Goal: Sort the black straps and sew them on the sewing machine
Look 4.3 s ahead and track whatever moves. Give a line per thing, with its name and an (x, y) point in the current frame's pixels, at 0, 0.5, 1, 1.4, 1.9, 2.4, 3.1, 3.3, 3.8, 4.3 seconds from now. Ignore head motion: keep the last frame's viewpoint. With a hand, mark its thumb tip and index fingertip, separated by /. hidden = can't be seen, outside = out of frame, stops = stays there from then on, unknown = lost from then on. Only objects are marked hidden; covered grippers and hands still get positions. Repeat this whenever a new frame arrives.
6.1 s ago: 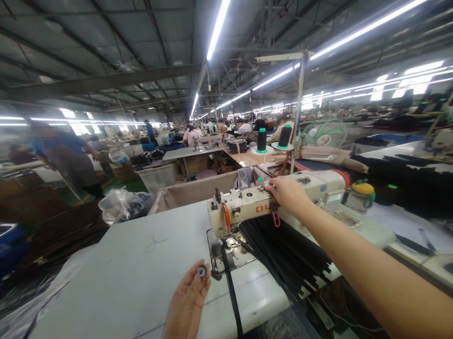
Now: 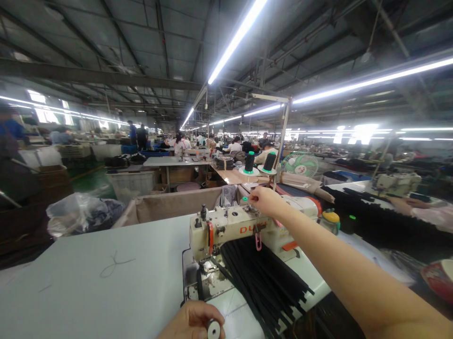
silver bobbin with black thread: (214, 331) (203, 305) (203, 302) (201, 303) (205, 301) (207, 296) (213, 300) (211, 300) (216, 306) (217, 307)
left hand: (205, 333)/(221, 321) (197, 306)/(207, 289) (198, 306)/(205, 290) (196, 305)/(203, 288) (199, 302)/(207, 286) (201, 301)/(209, 284) (212, 302)/(216, 287) (208, 303)/(215, 286) (211, 307)/(218, 292) (213, 303)/(220, 292)
right hand: (254, 200)/(251, 203) (255, 205)/(256, 203) (253, 201)/(253, 204) (259, 204)/(261, 199) (259, 206)/(258, 205) (250, 202)/(254, 201) (250, 202)/(254, 201) (258, 204)/(263, 206) (257, 205)/(256, 205) (252, 201)/(250, 201)

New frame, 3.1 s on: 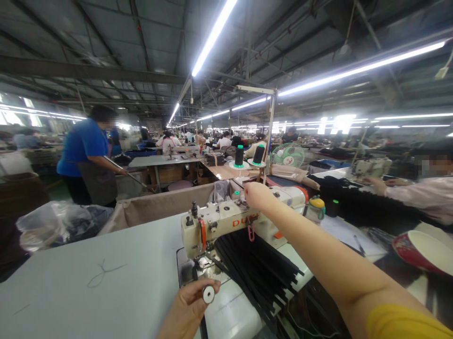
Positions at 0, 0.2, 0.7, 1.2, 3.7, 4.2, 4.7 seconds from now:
pink thread snips: (250, 229) (250, 229) (250, 229) (250, 229) (251, 229) (261, 236) (251, 209)
silver bobbin with black thread: (209, 294) (207, 294) (212, 299) (213, 300) hidden outside outside
right hand: (241, 196)/(245, 194) (249, 196)/(253, 198) (248, 198)/(247, 198) (243, 195)/(241, 194) (258, 228)/(257, 237) (263, 230)/(261, 241) (255, 211)/(257, 214)

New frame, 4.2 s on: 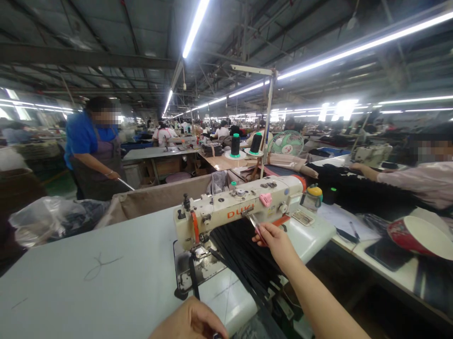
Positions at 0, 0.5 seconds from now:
pink thread snips: (256, 227) (246, 200)
silver bobbin with black thread: (217, 336) outside
right hand: (258, 221)/(256, 232) (250, 202)/(253, 204)

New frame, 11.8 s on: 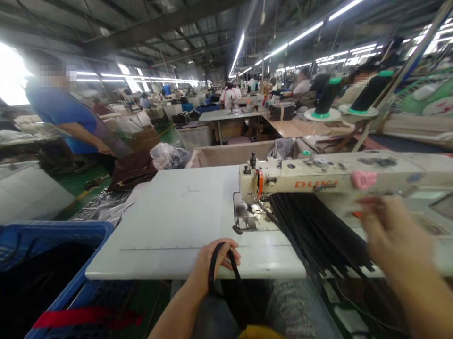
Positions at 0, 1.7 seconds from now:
left hand: (230, 241)/(237, 247) (223, 237)/(228, 237)

